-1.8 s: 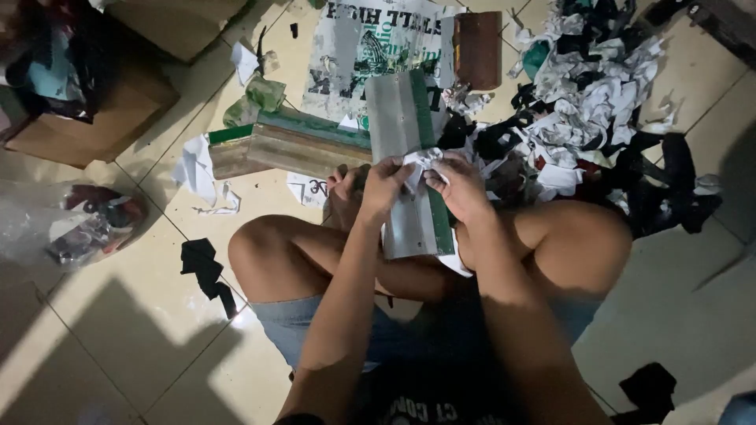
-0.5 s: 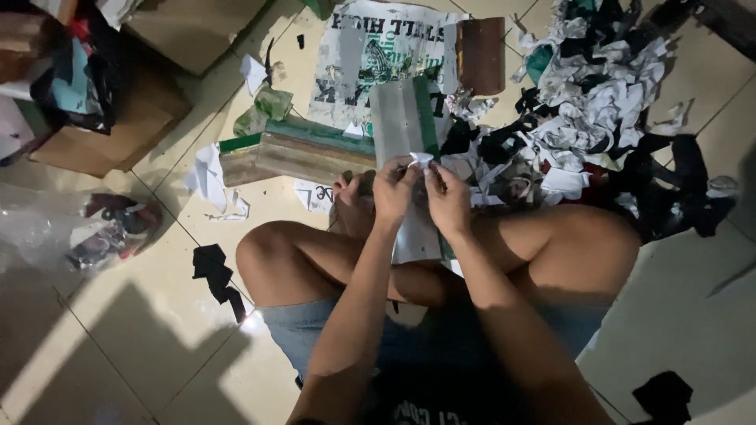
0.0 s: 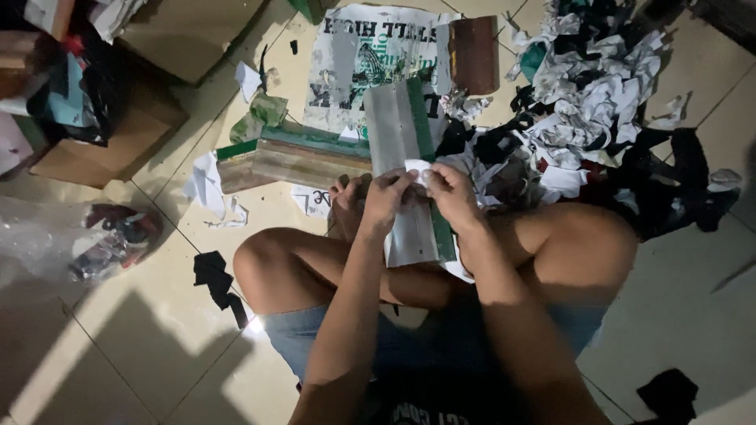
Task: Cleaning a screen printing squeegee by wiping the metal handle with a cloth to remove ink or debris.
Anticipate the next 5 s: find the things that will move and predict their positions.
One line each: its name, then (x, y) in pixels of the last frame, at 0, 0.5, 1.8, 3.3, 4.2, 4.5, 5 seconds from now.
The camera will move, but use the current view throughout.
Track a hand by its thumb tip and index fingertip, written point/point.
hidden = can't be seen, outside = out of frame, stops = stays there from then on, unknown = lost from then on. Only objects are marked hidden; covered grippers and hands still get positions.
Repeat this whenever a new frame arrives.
small white wiping cloth: (418, 172) (416, 176) (416, 155) (414, 135) (409, 122) (403, 80) (407, 122)
left hand: (419, 170)/(418, 181) (412, 171)/(412, 178) (407, 159)/(398, 147) (408, 171)/(395, 136) (417, 172)/(394, 138) (415, 171)/(396, 140) (413, 173)/(393, 146)
right hand: (425, 170)/(427, 167) (421, 177)/(425, 172) (413, 180)/(412, 164) (410, 152)/(406, 143) (400, 138)/(404, 132) (385, 95)/(390, 95) (403, 128)/(410, 133)

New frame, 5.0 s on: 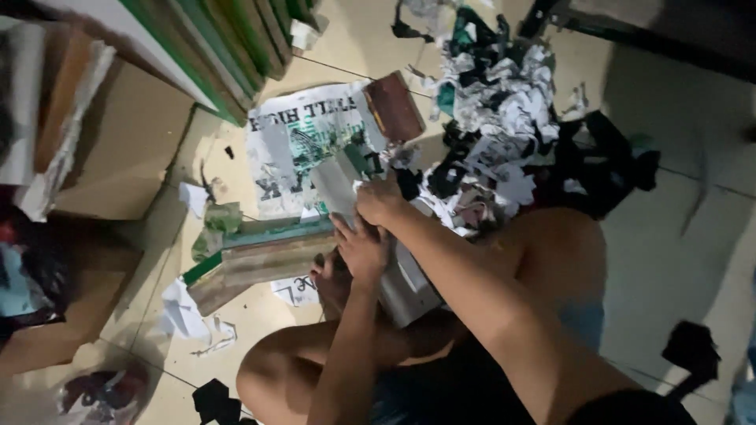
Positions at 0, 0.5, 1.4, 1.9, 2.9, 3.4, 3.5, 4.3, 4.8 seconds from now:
small white wiping cloth: (359, 187) (335, 146) (330, 145) (380, 213) (370, 212) (344, 186) (344, 187) (341, 190) (328, 160)
left hand: (382, 228)/(353, 210) (380, 224)/(350, 206) (358, 228)/(343, 207) (355, 223)/(336, 207) (356, 227)/(341, 206) (383, 227)/(355, 203) (386, 229)/(355, 204) (380, 226)/(359, 204) (377, 229)/(353, 204)
right hand: (358, 194)/(365, 195) (340, 158)/(348, 168) (334, 172)/(336, 174) (382, 228)/(381, 229) (371, 224)/(376, 225) (348, 201)/(346, 194) (351, 208)/(345, 193) (337, 205)/(348, 195) (327, 178)/(324, 153)

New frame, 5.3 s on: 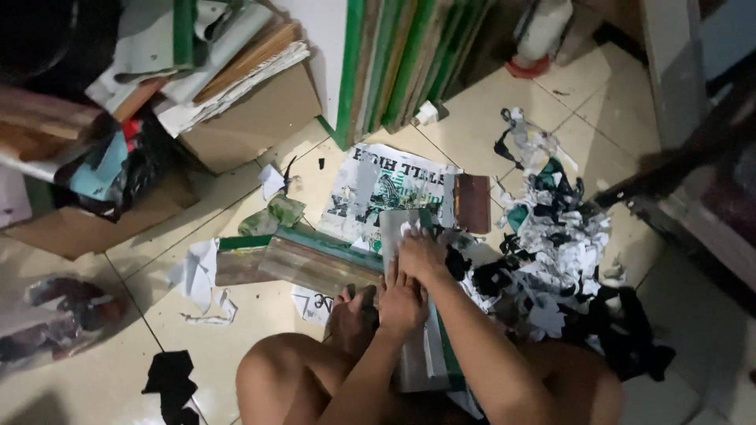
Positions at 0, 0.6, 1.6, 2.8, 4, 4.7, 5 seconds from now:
small white wiping cloth: (409, 228) (401, 227) (415, 209) (384, 206) (393, 249) (400, 271) (405, 281)
left hand: (426, 290)/(414, 265) (424, 286)/(411, 263) (427, 292)/(411, 261) (406, 283)/(377, 263) (400, 288)/(380, 264) (378, 273)/(379, 259) (372, 269)/(384, 255)
right hand: (395, 243)/(400, 234) (394, 247)/(394, 233) (395, 224)/(412, 208) (374, 225)/(381, 215) (387, 271)/(385, 261) (403, 280)/(400, 272) (408, 280)/(407, 275)

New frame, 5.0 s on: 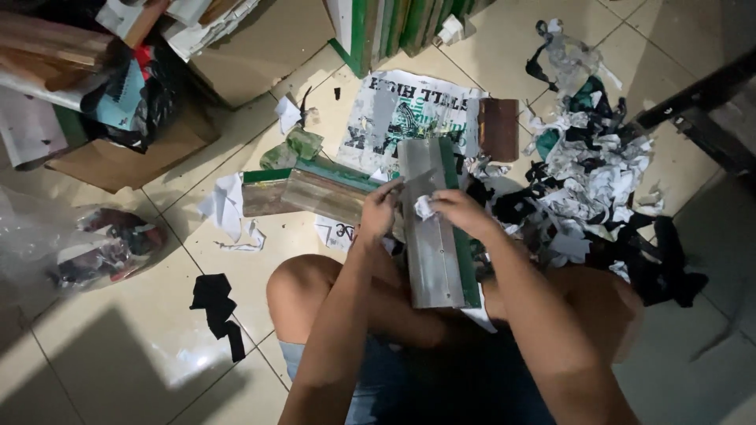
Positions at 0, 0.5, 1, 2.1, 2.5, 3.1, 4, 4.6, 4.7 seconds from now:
small white wiping cloth: (424, 207) (427, 204) (413, 184) hidden hidden hidden hidden hidden hidden
left hand: (390, 192)/(403, 178) (422, 200)/(421, 201) (404, 216)/(400, 227) (415, 248)/(410, 252) (426, 241)/(417, 253) (424, 247)/(417, 248) (439, 239)/(410, 237) (426, 242)/(422, 245) (432, 239)/(417, 243)
right hand: (427, 204)/(427, 201) (432, 200)/(430, 196) (411, 197)/(409, 190) (400, 183)/(403, 196) (404, 148)/(406, 161) (407, 221)/(410, 231) (413, 158)/(418, 174) (411, 187)/(414, 201) (409, 163)/(409, 172)

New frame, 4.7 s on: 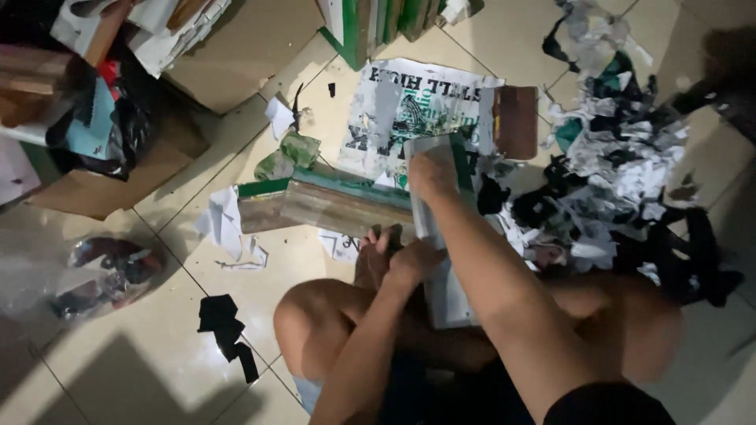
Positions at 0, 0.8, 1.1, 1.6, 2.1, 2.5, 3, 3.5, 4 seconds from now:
metal squeegee with green blade: (450, 230) (460, 221) (464, 224) (465, 238) (465, 238) (465, 232) (464, 237) (472, 246) (466, 241)
small white wiping cloth: hidden hidden (444, 263) hidden hidden hidden hidden (493, 286) (474, 274)
left hand: (444, 251)/(428, 252) (417, 239)/(407, 237) (408, 214)/(412, 226) (424, 221)/(412, 235) (414, 202)/(408, 234) (438, 257)/(414, 224) (444, 240)/(426, 239) (468, 254)/(461, 245) (477, 268)/(471, 267)
right hand: (416, 167)/(415, 176) (430, 206)/(432, 213) (448, 270)/(450, 280) (431, 183)/(432, 195) (427, 183)/(437, 193) (450, 288)/(450, 300) (447, 333)/(457, 349) (500, 281)/(506, 299) (486, 266)/(483, 270)

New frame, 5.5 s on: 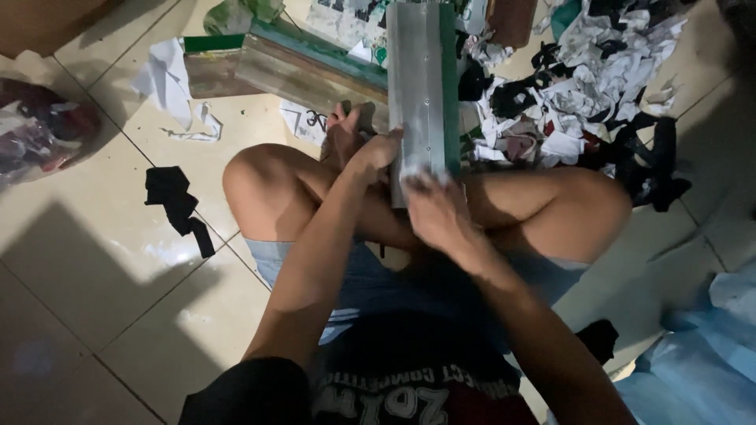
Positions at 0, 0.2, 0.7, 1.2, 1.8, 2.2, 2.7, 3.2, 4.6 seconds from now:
metal squeegee with green blade: (424, 104) (423, 105) (424, 106) (420, 108) (414, 114) (417, 100) (418, 106) (417, 110) (430, 89)
small white wiping cloth: (416, 176) (409, 174) (433, 210) (435, 176) (431, 180) (441, 205) (431, 203) (414, 206) (490, 135)
left hand: (404, 138)/(398, 148) (409, 129)/(402, 145) (403, 124)/(392, 139) (398, 138)/(390, 141) (393, 134)/(382, 140) (397, 132)/(385, 139) (394, 131)/(384, 141) (393, 130)/(386, 143) (414, 114)/(387, 108)
right hand: (408, 204)/(404, 187) (402, 192)/(398, 175) (439, 221)/(434, 209) (432, 186)/(434, 186) (431, 185)/(434, 190) (447, 207)/(449, 211) (427, 212)/(434, 217) (413, 215)/(413, 216) (496, 127)/(505, 127)

